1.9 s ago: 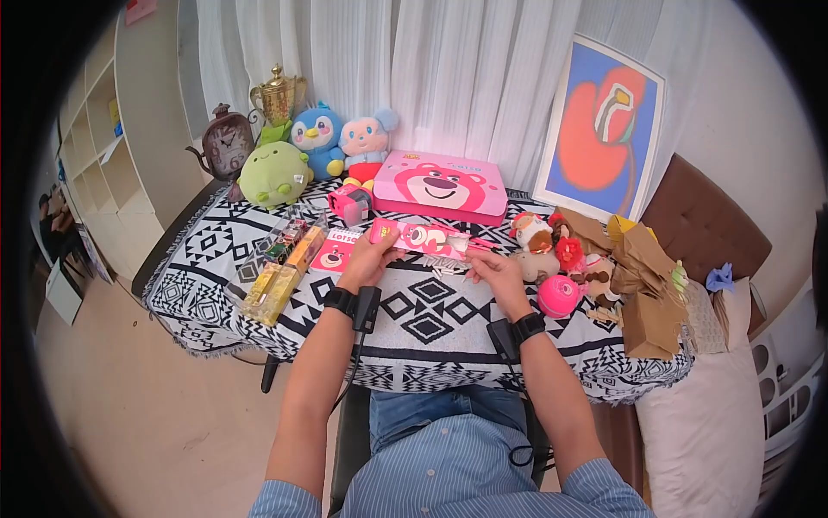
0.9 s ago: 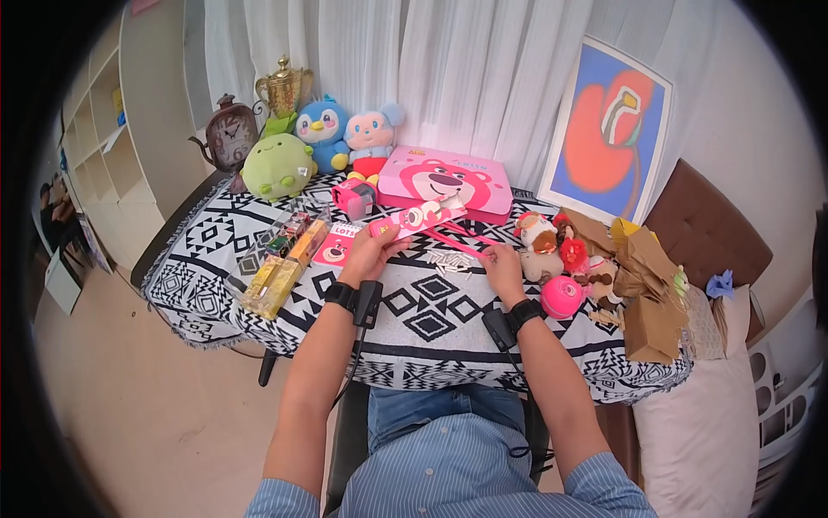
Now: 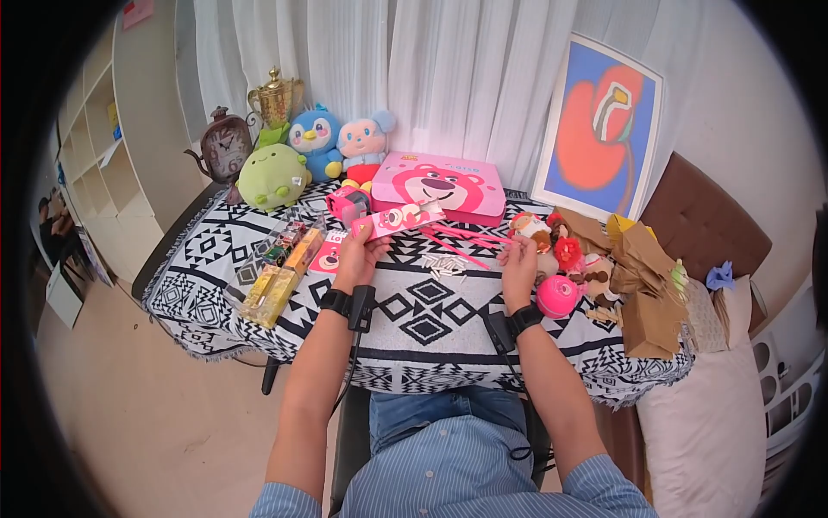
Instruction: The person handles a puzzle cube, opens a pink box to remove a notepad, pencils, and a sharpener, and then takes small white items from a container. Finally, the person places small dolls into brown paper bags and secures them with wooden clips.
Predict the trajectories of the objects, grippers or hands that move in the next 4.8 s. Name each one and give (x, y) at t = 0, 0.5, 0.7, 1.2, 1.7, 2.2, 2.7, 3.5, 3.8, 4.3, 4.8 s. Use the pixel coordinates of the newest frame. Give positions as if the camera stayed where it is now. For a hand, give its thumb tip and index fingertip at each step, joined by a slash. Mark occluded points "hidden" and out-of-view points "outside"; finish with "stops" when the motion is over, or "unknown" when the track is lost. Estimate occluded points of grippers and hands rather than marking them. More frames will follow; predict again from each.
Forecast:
pink cartoon pencil box: (397, 220) (394, 225) (398, 230) (415, 234) (426, 243) (433, 243) (433, 246) (434, 251) (408, 220) stops
pink pencil: (476, 236) (480, 244) (489, 236) (471, 241) (449, 246) (452, 247) (450, 249) hidden hidden hidden hidden
pink pencil: (458, 251) (458, 251) (458, 251) (458, 251) (458, 251) (458, 251) (458, 251) (458, 251) (458, 251) (455, 252) (486, 227)
left hand: (369, 221)/(377, 220) (363, 222)/(366, 222) (364, 222)/(368, 223) (386, 227)/(390, 225) (397, 233)/(401, 230) (407, 245)/(409, 237) (413, 252)/(415, 244) (410, 248)/(407, 242) (386, 230)/(387, 225) (377, 226)/(383, 223) (356, 217)/(375, 227)
right hand: (511, 243)/(508, 240) (526, 240)/(525, 236) (535, 239)/(535, 236) (505, 240)/(507, 237) (479, 252)/(476, 250) (484, 247)/(487, 242) (483, 249)/(483, 242) (484, 248)/(470, 252) (486, 248)/(476, 249) (483, 265)/(488, 263) (532, 239)/(527, 237)

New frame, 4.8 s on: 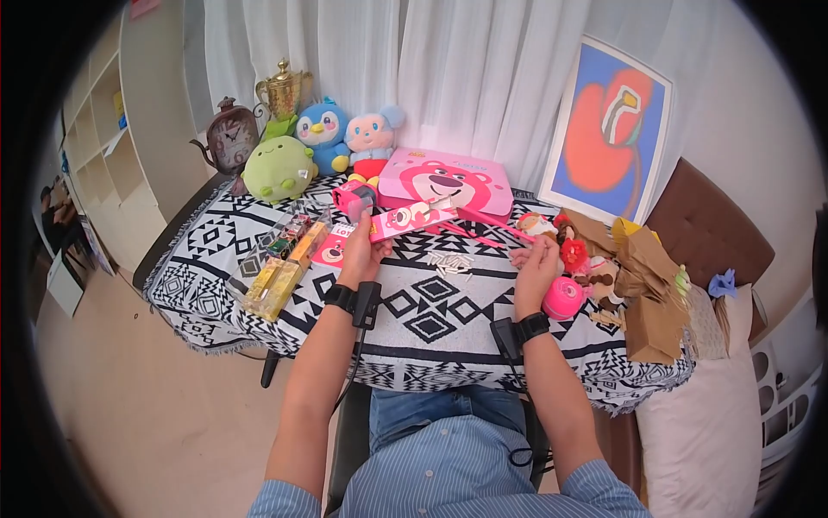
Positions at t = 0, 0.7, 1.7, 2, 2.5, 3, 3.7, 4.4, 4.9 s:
pink cartoon pencil box: (411, 218) (420, 240) (439, 245) stops
pink pencil: (495, 225) (500, 245) (458, 251) (459, 249) (459, 247) (460, 248) (462, 248) (461, 248) hidden
left hand: (363, 212)/(381, 223) (376, 214)/(387, 231) (396, 221)/(407, 231) (405, 229)/(411, 234) (412, 236)/(415, 239) stops
right hand: (539, 240)/(534, 238) (547, 242)/(545, 241) (493, 247)/(477, 248) (492, 249)/(476, 247) (489, 249)/(475, 245) (497, 244)/(480, 244) stops

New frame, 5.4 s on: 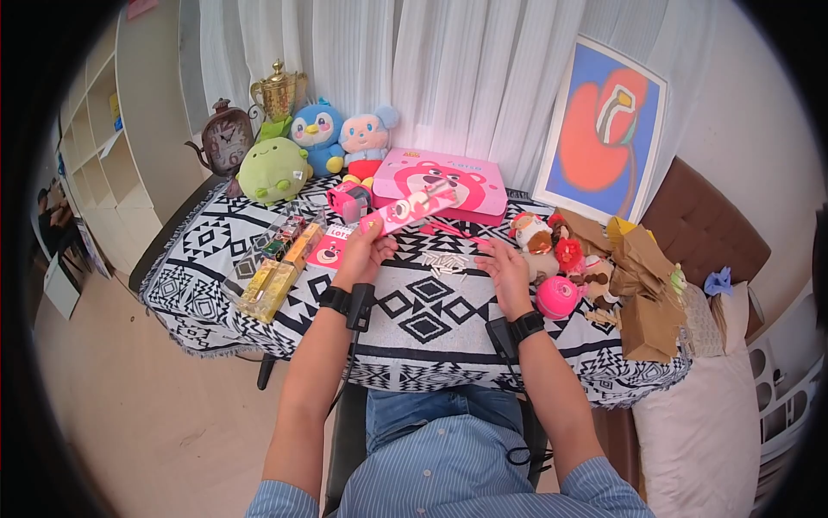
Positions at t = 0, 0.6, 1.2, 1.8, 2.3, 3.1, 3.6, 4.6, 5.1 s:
pink cartoon pencil box: (410, 208) (405, 207) (407, 207) (406, 212) (404, 222) (429, 247) (430, 246) (435, 247) (436, 250)
pink pencil: (463, 234) (463, 238) (484, 225) (479, 222) (479, 233) (455, 256) (455, 255) (462, 244) (459, 249)
left hand: (379, 219)/(388, 219) (372, 216)/(382, 217) (372, 217)/(384, 217) (373, 216)/(381, 216) (372, 216)/(376, 215) (399, 230)/(403, 229) (400, 232)/(405, 230) (409, 243)/(410, 243) (411, 243)/(411, 242)
right hand: (499, 244)/(487, 240) (481, 252)/(485, 243) (487, 250)/(481, 253) (513, 239)/(505, 233) (525, 236)/(514, 235) (484, 251)/(468, 254) (485, 251)/(468, 252) (492, 247)/(479, 247) (487, 248)/(475, 249)

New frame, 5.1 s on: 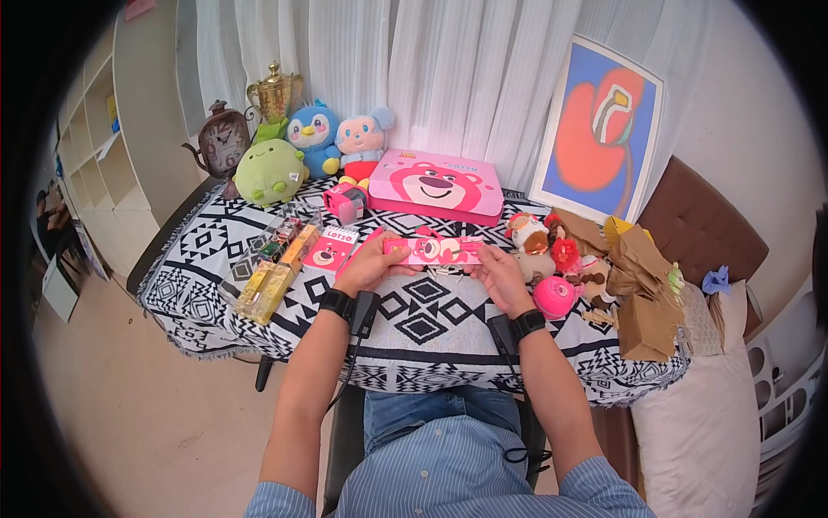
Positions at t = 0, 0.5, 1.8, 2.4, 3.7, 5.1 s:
pink cartoon pencil box: (432, 251) (433, 252) (406, 221) (406, 234) (432, 251) (434, 263)
pink pencil: hidden hidden (478, 223) (497, 235) (457, 255) hidden
left hand: (407, 244)/(407, 243) (408, 246)/(408, 245) (376, 224)/(380, 222) (362, 217)/(376, 228) (399, 233)/(408, 239) (415, 253)/(416, 257)
right hand: (483, 249)/(471, 250) (479, 250)/(468, 249) (510, 241)/(508, 235) (543, 238)/(544, 236) (482, 247)/(467, 252) (458, 266)/(458, 266)

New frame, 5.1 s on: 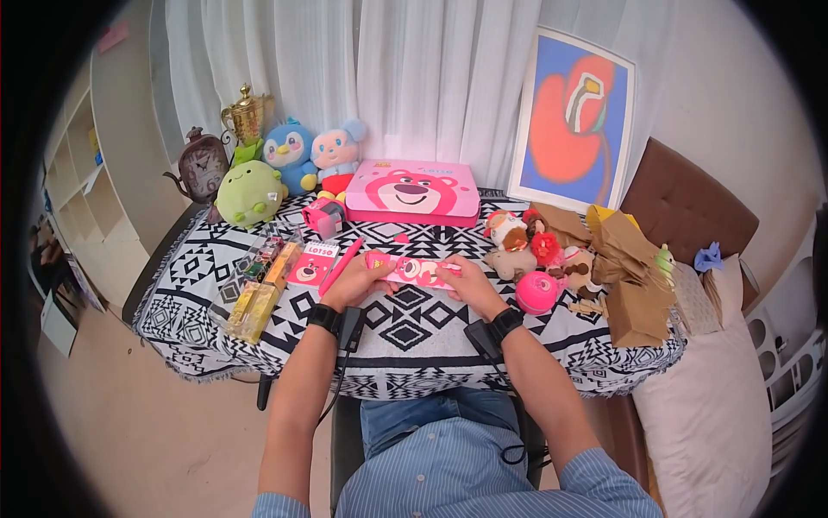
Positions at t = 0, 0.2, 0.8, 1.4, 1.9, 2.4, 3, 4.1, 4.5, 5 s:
pink cartoon pencil box: (413, 269) (415, 269) (419, 271) (424, 282) (310, 250) (310, 257) (313, 255) (305, 269) stops
thick pink pen: (342, 265) (342, 265) (342, 265) (342, 265) (342, 265) (342, 265) (342, 265) (342, 265) (353, 257) (347, 245)
left hand: (392, 261)/(395, 265) (387, 253)/(390, 263) (391, 258)/(392, 263) (412, 305)/(409, 282) (313, 267)/(299, 261) (314, 269)/(302, 262) (320, 269)/(321, 265) (337, 275)/(333, 265) (354, 265)/(340, 271) (348, 263)/(344, 261)
right hand: (436, 270)/(437, 270) (439, 267)/(440, 271) (443, 263)/(444, 270) (443, 263)/(440, 271) (462, 246)/(447, 261) (462, 246)/(447, 263) (463, 246)/(448, 264) (457, 250)/(444, 266) stops

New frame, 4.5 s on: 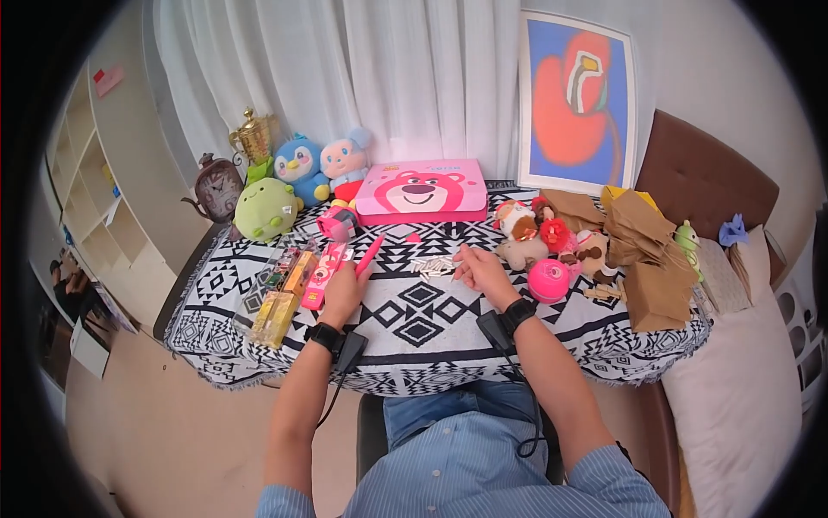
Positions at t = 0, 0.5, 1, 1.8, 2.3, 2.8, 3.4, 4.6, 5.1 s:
thick pink pen: (366, 260) (359, 250) (361, 243) (346, 251) (337, 251) (351, 258) (347, 266) stops
small translucent plastic container: hidden hidden hidden hidden hidden hidden hidden (341, 224) (393, 221)
left hand: (367, 268)/(355, 274) (361, 266)/(358, 265) (358, 250)/(362, 283) (345, 249)/(357, 267) (340, 244)/(350, 273) (364, 266)/(362, 263) (368, 281)/(378, 270) (344, 234)/(342, 229) (399, 253)/(398, 243)
right hand: (463, 244)/(454, 262) (464, 244)/(454, 262) (465, 245)/(455, 261) (464, 245)/(455, 261) (465, 245)/(455, 261) (463, 246)/(455, 262) (474, 241)/(467, 251) (480, 241)/(472, 255) (468, 242)/(459, 253)

